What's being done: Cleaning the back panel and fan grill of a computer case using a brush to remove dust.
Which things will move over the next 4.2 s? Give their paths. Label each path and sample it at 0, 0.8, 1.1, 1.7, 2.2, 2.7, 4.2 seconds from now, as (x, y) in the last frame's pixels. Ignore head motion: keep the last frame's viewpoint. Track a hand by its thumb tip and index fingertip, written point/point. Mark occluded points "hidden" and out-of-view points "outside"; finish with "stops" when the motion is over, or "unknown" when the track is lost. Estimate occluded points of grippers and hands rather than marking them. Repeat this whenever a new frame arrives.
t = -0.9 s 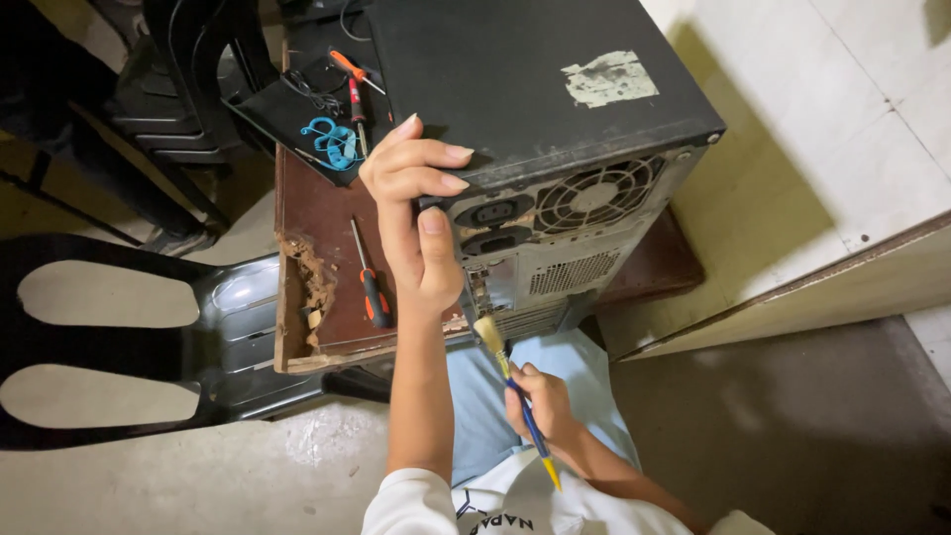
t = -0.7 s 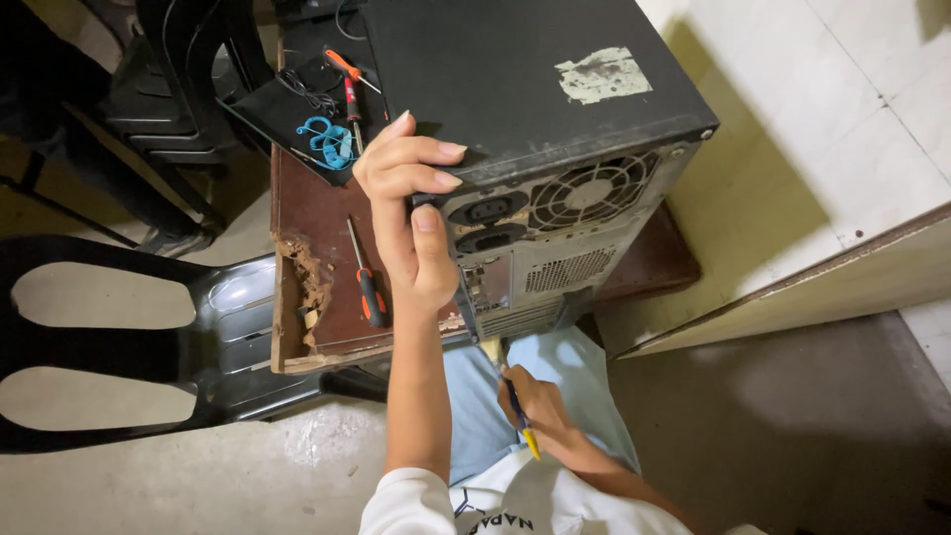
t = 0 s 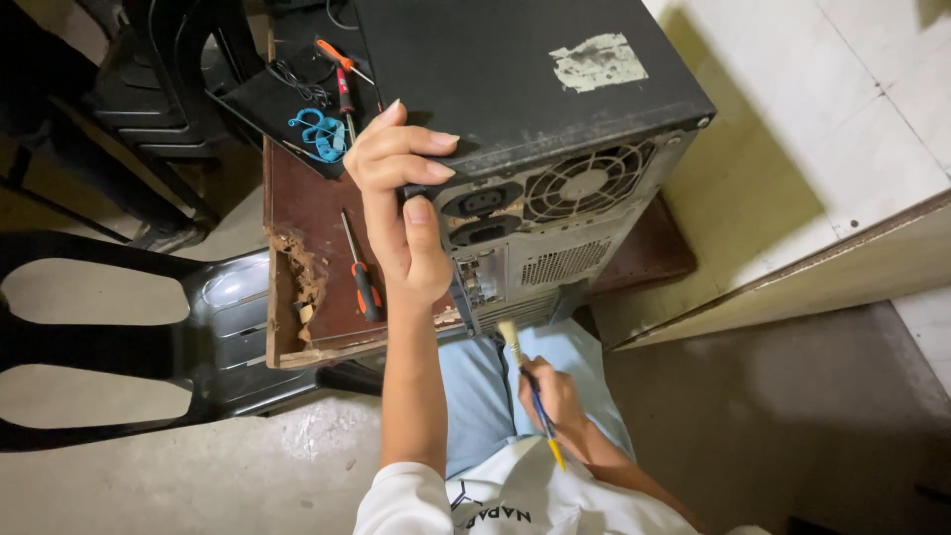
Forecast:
paintbrush with blue and yellow handle: (532, 391) (558, 371) (521, 384) (529, 385) (506, 386) stops
right hand: (526, 373)/(530, 370) (544, 367)/(553, 352) (517, 375)/(521, 376) (515, 379)/(519, 368) (492, 382)/(495, 366) (512, 361)/(514, 389) (500, 368)/(501, 389)

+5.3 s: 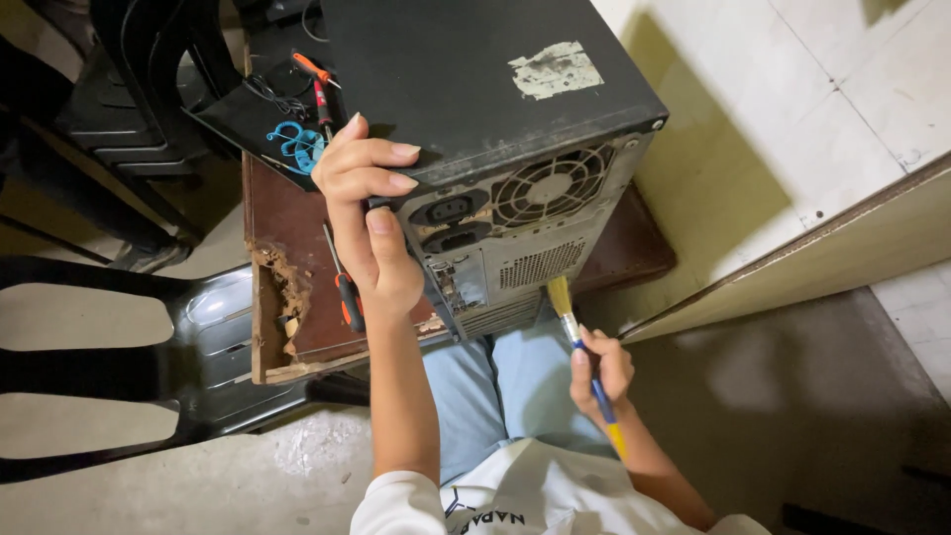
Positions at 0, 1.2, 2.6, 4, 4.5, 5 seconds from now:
paintbrush with blue and yellow handle: (588, 366) (598, 359) (603, 368) (611, 366) (508, 391) (510, 391)
right hand: (583, 354)/(588, 336) (593, 352)/(590, 335) (578, 341)/(563, 341) (606, 347)/(624, 334) (493, 382)/(494, 364) (497, 380)/(497, 366)

